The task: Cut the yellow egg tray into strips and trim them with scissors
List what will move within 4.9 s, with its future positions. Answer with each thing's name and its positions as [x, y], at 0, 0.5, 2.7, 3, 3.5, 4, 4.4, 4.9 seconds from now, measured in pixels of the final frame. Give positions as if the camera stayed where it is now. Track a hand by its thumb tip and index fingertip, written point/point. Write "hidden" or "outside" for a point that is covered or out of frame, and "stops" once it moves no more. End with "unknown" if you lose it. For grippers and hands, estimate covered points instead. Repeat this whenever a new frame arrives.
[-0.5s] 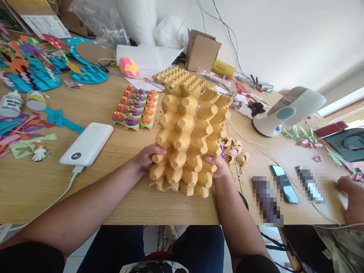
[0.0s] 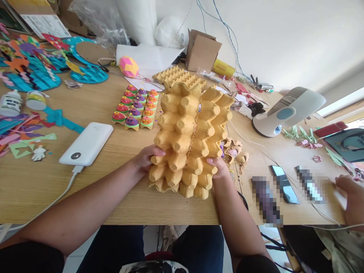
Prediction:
yellow egg tray strip: [175, 139] [175, 139] [177, 145] stops
yellow egg tray strip: [208, 143] [208, 142] [221, 109] [202, 88] [192, 87] stops
black-handled scissors: [243, 200] [243, 200] [243, 200] [243, 200] [243, 200] [243, 200] [234, 197] [231, 195]
left hand: [165, 154]/[180, 150] [163, 155]/[181, 151] [170, 151]/[180, 150] [168, 152]/[181, 149] [168, 151]/[179, 148] [174, 148]/[180, 151] stops
right hand: [203, 158]/[197, 147] [205, 160]/[196, 149] [223, 100]/[221, 100] [203, 88]/[203, 89] [211, 69]/[212, 69] [221, 184]/[215, 179] [228, 197]/[226, 189] [226, 196]/[231, 185]

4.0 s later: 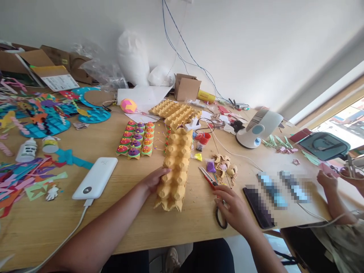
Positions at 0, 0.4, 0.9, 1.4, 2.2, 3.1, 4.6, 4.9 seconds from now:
yellow egg tray strip: [175, 168] [176, 168] [175, 167] [175, 167] [168, 165] [173, 163] [175, 176] [175, 176]
black-handled scissors: [220, 203] [222, 201] [222, 201] [231, 209] [196, 177] [197, 177] [192, 238] [192, 235]
left hand: [171, 170]/[177, 173] [171, 173]/[179, 171] [170, 172]/[178, 169] [169, 172]/[178, 170] [161, 177]/[168, 172] [170, 173]/[178, 164] [169, 195]/[175, 183] [168, 196]/[175, 179]
right hand: [215, 197]/[210, 193] [224, 209]/[222, 202] [223, 210]/[226, 197] [225, 212]/[226, 197] [189, 178]/[187, 175] [183, 182]/[189, 169] [182, 242]/[187, 230] [182, 241]/[188, 230]

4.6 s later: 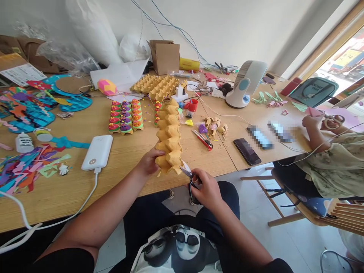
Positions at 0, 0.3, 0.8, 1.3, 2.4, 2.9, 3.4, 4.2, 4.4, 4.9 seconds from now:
black-handled scissors: [192, 177] [192, 175] [191, 175] [192, 173] [193, 175] [194, 172] stops
left hand: [166, 152]/[171, 144] [166, 153]/[170, 141] [166, 153]/[170, 138] [166, 152]/[171, 143] [167, 153]/[171, 136] [170, 156]/[171, 137] [170, 156]/[169, 136] [168, 155]/[167, 136] [168, 155]/[167, 138] [167, 153]/[164, 135]
right hand: [186, 184]/[189, 175] [186, 183]/[189, 176] [187, 182]/[188, 174] [189, 177]/[189, 172] [188, 180]/[189, 173] [189, 179]/[192, 172] [193, 175]/[193, 169] [190, 178]/[189, 173] stops

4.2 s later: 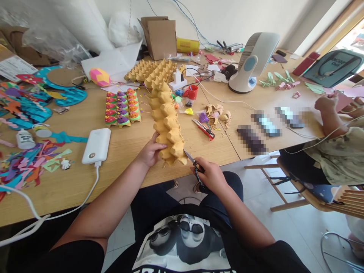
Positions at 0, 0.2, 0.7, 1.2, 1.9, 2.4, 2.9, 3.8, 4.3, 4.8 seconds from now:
yellow egg tray strip: [167, 125] [165, 125] [165, 125] [157, 119] [144, 108] [144, 106] [144, 108] [152, 115] [156, 119] [162, 123]
left hand: [168, 146]/[166, 127] [167, 147]/[166, 129] [166, 145]/[163, 126] [163, 142]/[158, 124] [161, 141]/[145, 118] [163, 141]/[150, 119] [161, 141]/[148, 121] [161, 142]/[151, 119] [162, 142]/[155, 121] [164, 145]/[160, 121]

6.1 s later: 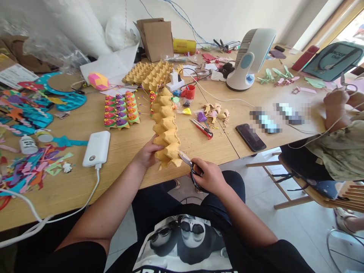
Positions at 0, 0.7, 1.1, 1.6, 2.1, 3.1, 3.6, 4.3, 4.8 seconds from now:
right hand: [189, 174]/[187, 164] [179, 175]/[186, 165] [178, 173]/[187, 168] [182, 172]/[188, 169] [183, 174]/[190, 167] [185, 174]/[190, 167] [186, 172]/[191, 166] [182, 174]/[188, 167] [183, 172]/[189, 169]

